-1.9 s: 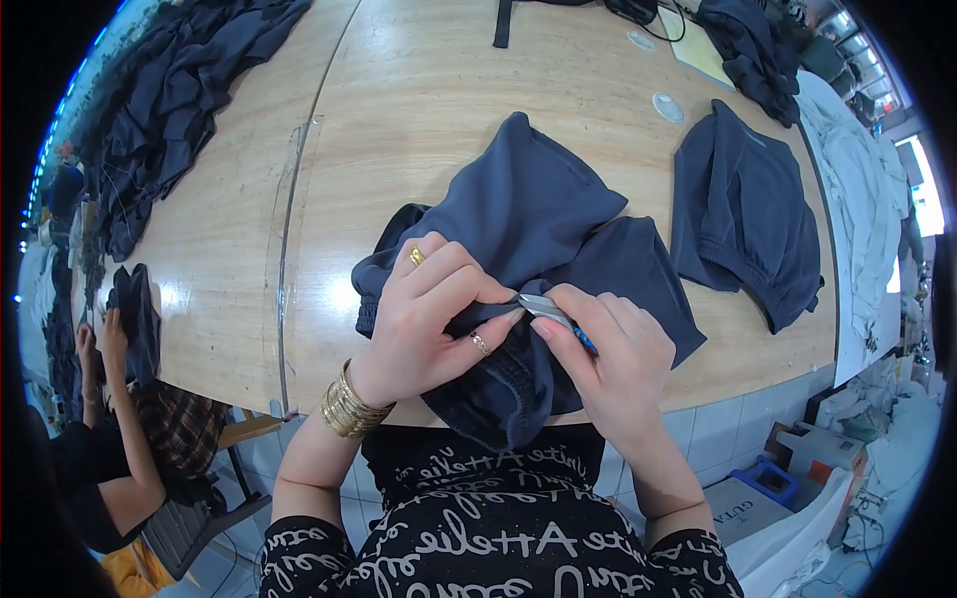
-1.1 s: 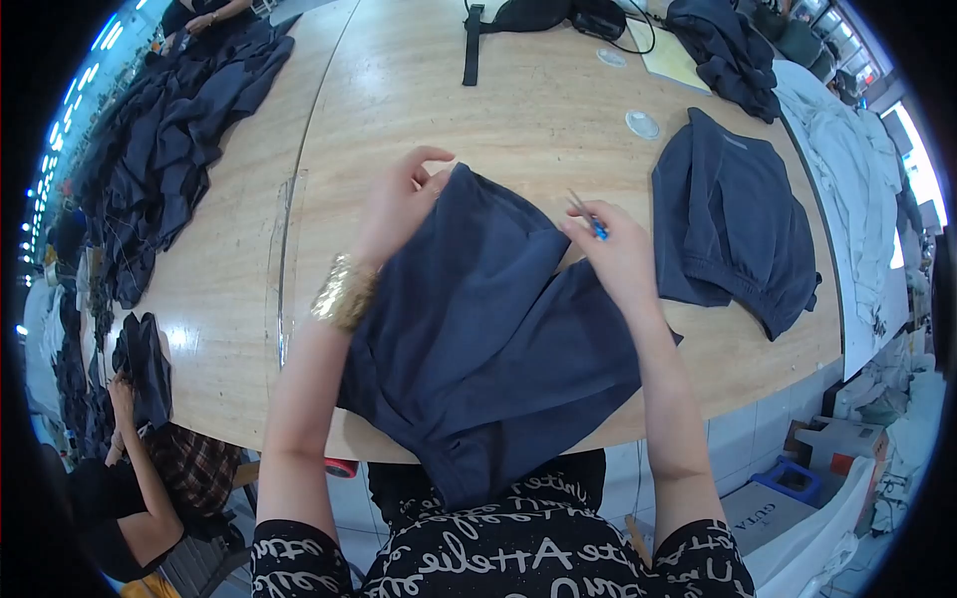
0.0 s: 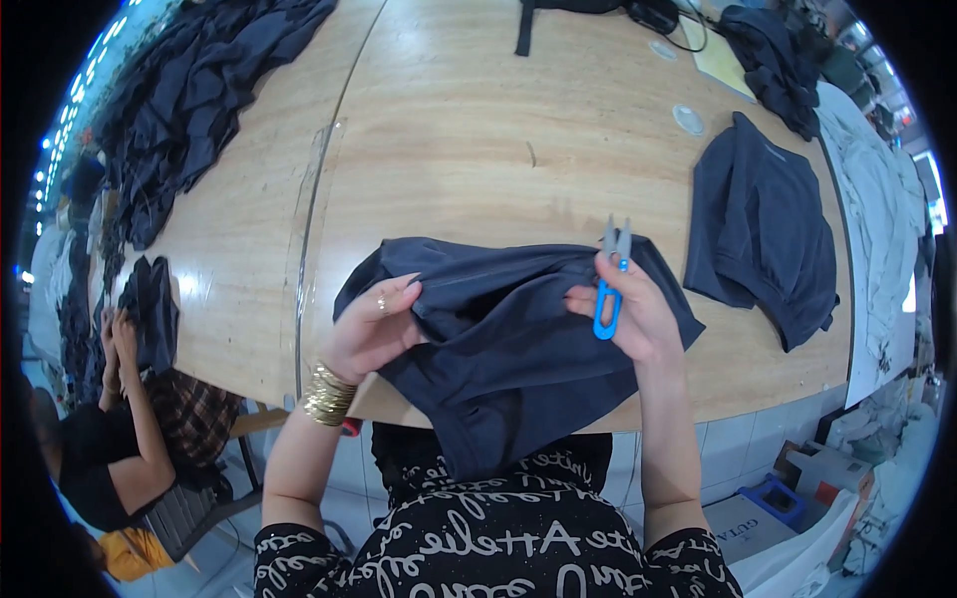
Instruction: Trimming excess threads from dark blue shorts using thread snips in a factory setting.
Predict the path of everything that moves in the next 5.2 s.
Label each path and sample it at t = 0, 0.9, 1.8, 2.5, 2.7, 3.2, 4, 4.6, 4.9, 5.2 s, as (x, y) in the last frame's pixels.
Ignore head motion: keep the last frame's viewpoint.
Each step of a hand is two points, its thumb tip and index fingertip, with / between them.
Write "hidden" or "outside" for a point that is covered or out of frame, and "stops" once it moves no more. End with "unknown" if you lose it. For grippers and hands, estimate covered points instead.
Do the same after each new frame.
dark blue shorts: (501, 341) (512, 341) (512, 332) (500, 307) (503, 301) (521, 266) (516, 241) stops
blue-handled thread snips: (613, 278) (626, 302) (593, 310) (697, 179) (560, 314) (523, 333) (518, 316) (527, 325) stops
left hand: (411, 276)/(441, 268) (447, 299)/(430, 220) (406, 298)/(441, 276) (407, 215)/(396, 157) (379, 282)/(373, 243) (366, 306)/(369, 286) (456, 310)/(455, 321) (458, 316)/(451, 327) stops
right hand: (607, 252)/(602, 255) (599, 286)/(598, 286) (579, 292)/(580, 241) (667, 169)/(683, 145) (555, 280)/(551, 251) (509, 316)/(498, 287) (493, 328)/(506, 280) (511, 330)/(514, 296) (521, 332)/(520, 302) (523, 333)/(522, 302)

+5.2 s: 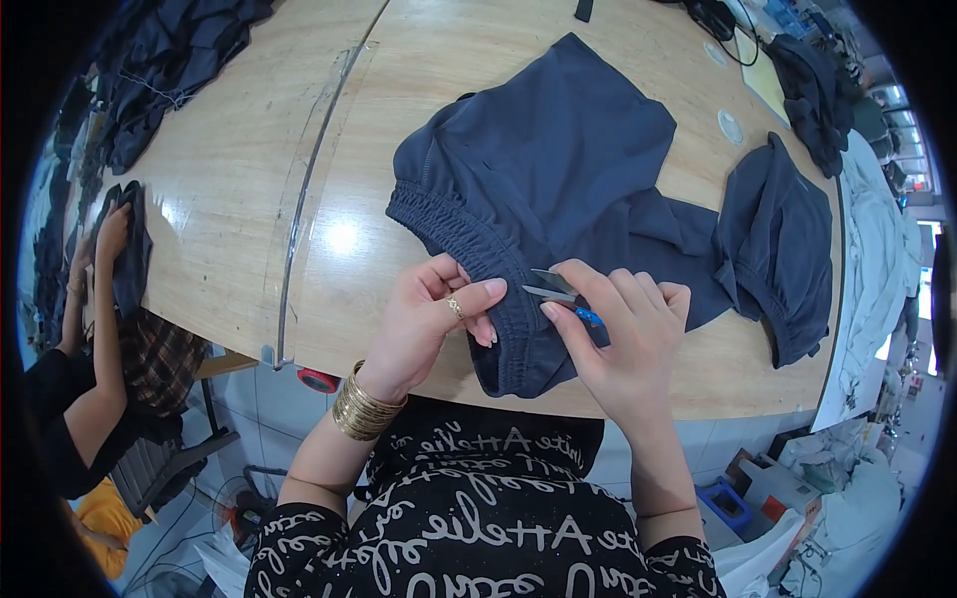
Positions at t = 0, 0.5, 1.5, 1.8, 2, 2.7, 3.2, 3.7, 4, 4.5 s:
blue-handled thread snips: (574, 303) (577, 304) (596, 302) (602, 313) (584, 307) (585, 307) (595, 309) (589, 314) (609, 312) (591, 317)
left hand: (495, 282)/(481, 291) (497, 284)/(488, 289) (502, 292)/(506, 282) (510, 292)/(508, 282) (517, 297)/(508, 290) (518, 293)/(509, 293) (521, 299)/(509, 300) (528, 302)/(508, 303) (523, 296)/(518, 291) (529, 300)/(533, 296)
right hand: (562, 307)/(572, 275) (549, 308)/(566, 274) (564, 306)/(587, 266) (544, 309)/(570, 274) (547, 296)/(567, 277) (551, 294)/(570, 278) (554, 300)/(577, 276) (560, 303)/(573, 289) (564, 317)/(589, 293) (562, 302)/(581, 280)

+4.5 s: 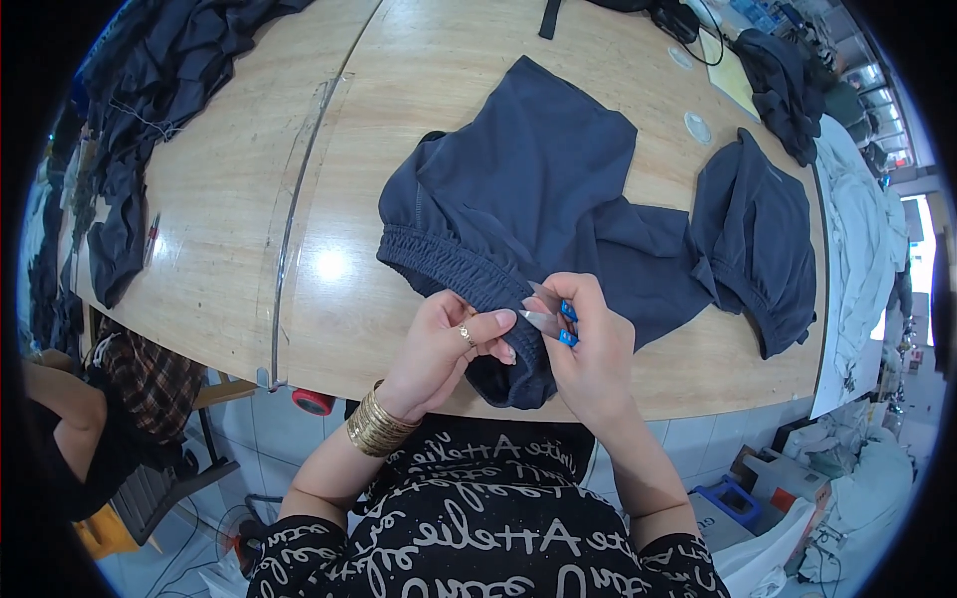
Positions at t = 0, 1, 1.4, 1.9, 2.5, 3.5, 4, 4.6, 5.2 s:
dark blue shorts: (531, 226) (531, 228) (530, 230) (531, 230) (535, 237) (527, 230) (539, 235) (559, 229) (580, 246)
blue-handled thread snips: (562, 321) (587, 311) (590, 312) (589, 312) (596, 314) (625, 295) (662, 300) (650, 302) (641, 309)
left hand: (501, 309)/(505, 305) (510, 318)/(509, 309) (505, 321)/(512, 309) (515, 319)/(522, 320) (525, 325)/(521, 316) (537, 295)/(541, 303) (603, 322)/(616, 294) (606, 308)/(602, 297) (587, 304)/(596, 289)
right hand: (533, 309)/(550, 287) (573, 320)/(593, 293) (554, 336)/(576, 301) (559, 329)/(566, 310) (567, 318)/(575, 313) (583, 300)/(587, 278) (624, 309)/(624, 294) (616, 322)/(616, 292) (610, 315)/(599, 309)

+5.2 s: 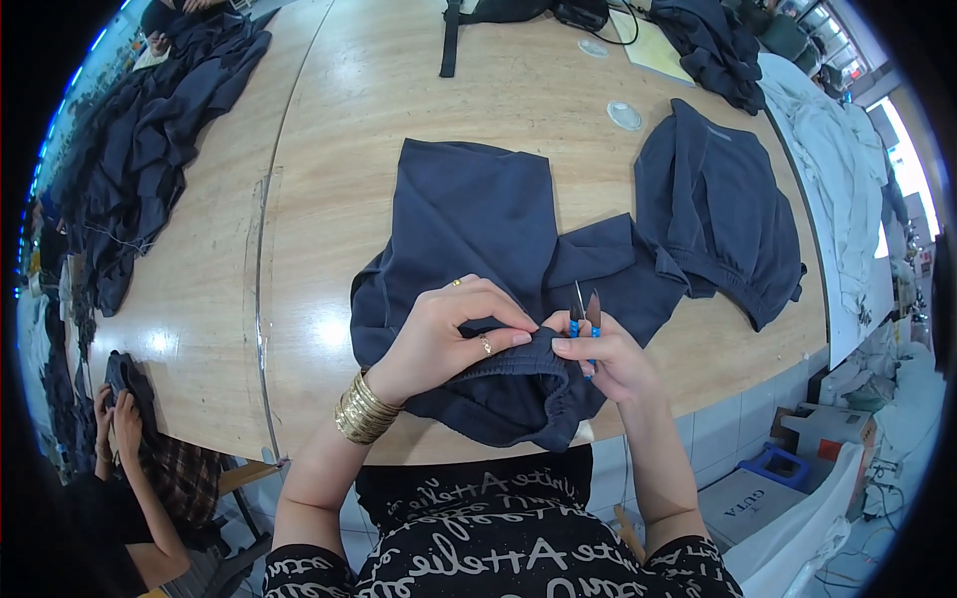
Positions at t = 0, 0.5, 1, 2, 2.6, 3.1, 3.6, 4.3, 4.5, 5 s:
blue-handled thread snips: (585, 327) (589, 356) (575, 347) (566, 346) (561, 341) (564, 339) (567, 349) (555, 382) stops
left hand: (520, 339)/(525, 323) (519, 330)/(516, 323) (515, 335)/(513, 327) (511, 340)/(510, 339) (511, 337)/(509, 338) (448, 307)/(451, 317) (494, 381)/(496, 370) (505, 376)/(500, 371) stops
right hand: (551, 342)/(541, 338) (570, 352)/(583, 337) (560, 358)/(580, 349) (548, 357)/(581, 344) (542, 357)/(572, 341) (549, 351)/(575, 335) (542, 369)/(564, 341) (536, 392)/(563, 377) stops

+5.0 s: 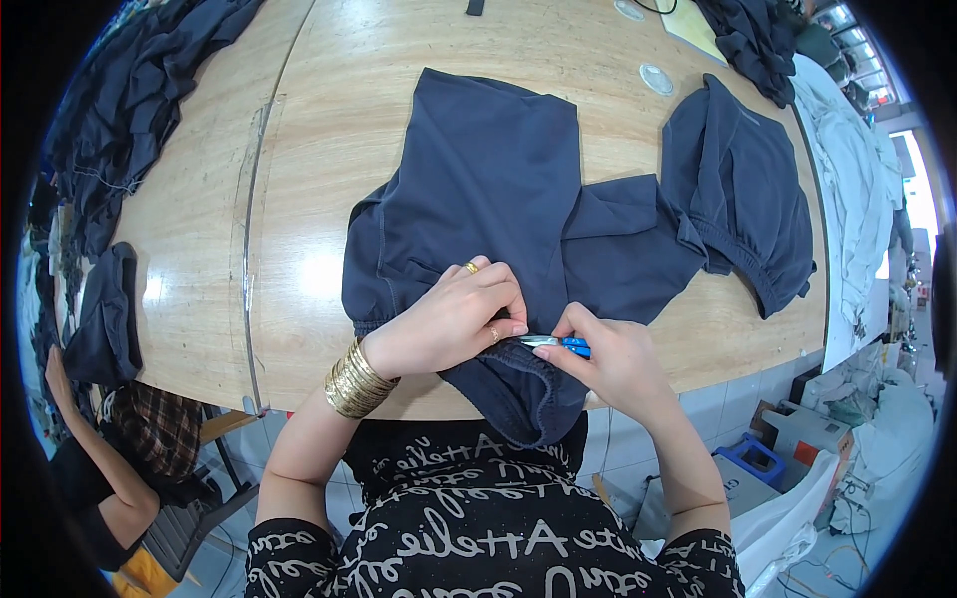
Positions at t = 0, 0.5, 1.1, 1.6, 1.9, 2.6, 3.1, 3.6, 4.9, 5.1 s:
blue-handled thread snips: (561, 342) (588, 339) (600, 323) (581, 335) (579, 342) (588, 376) (604, 340) (596, 339) (590, 339) (585, 346)
left hand: (515, 330)/(511, 321) (452, 413)/(460, 420) (487, 335)/(505, 343) (488, 345)/(494, 365) (491, 352)/(491, 371) (486, 339)/(502, 347) (493, 336)/(510, 336) (513, 337)/(521, 336) (492, 336)/(511, 346) (499, 343)/(509, 354)
right hand: (541, 352)/(572, 339) (552, 352)/(570, 338) (561, 333)/(583, 306) (569, 346)/(590, 314) (575, 350)/(589, 326) (519, 360)/(518, 341) (563, 346)/(586, 320) (571, 345)/(597, 325) (565, 344)/(589, 328) (559, 352)/(583, 333)

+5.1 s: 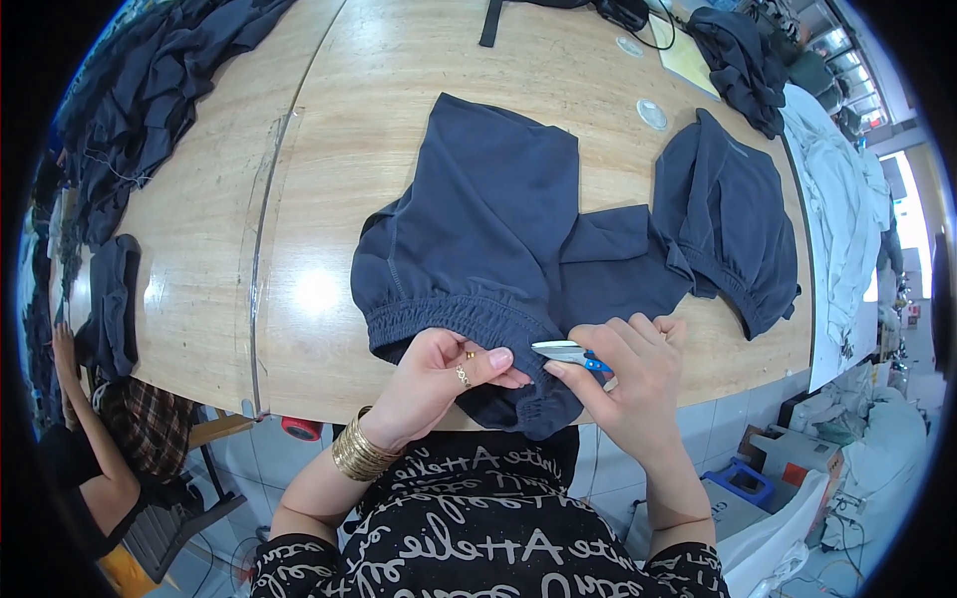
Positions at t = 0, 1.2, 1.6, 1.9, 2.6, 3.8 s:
blue-handled thread snips: (582, 357) (576, 354) (579, 352) (611, 345) (629, 350) (562, 398)
left hand: (503, 353)/(511, 365) (502, 357)/(505, 358) (506, 355)/(510, 361) (508, 357)/(514, 359) (502, 358)/(502, 357) (497, 355)/(492, 341)
right hand: (557, 363)/(580, 346) (548, 367)/(577, 345) (553, 362)/(584, 345) (551, 357)/(578, 331) (572, 346)/(583, 336) (537, 386)/(528, 399)

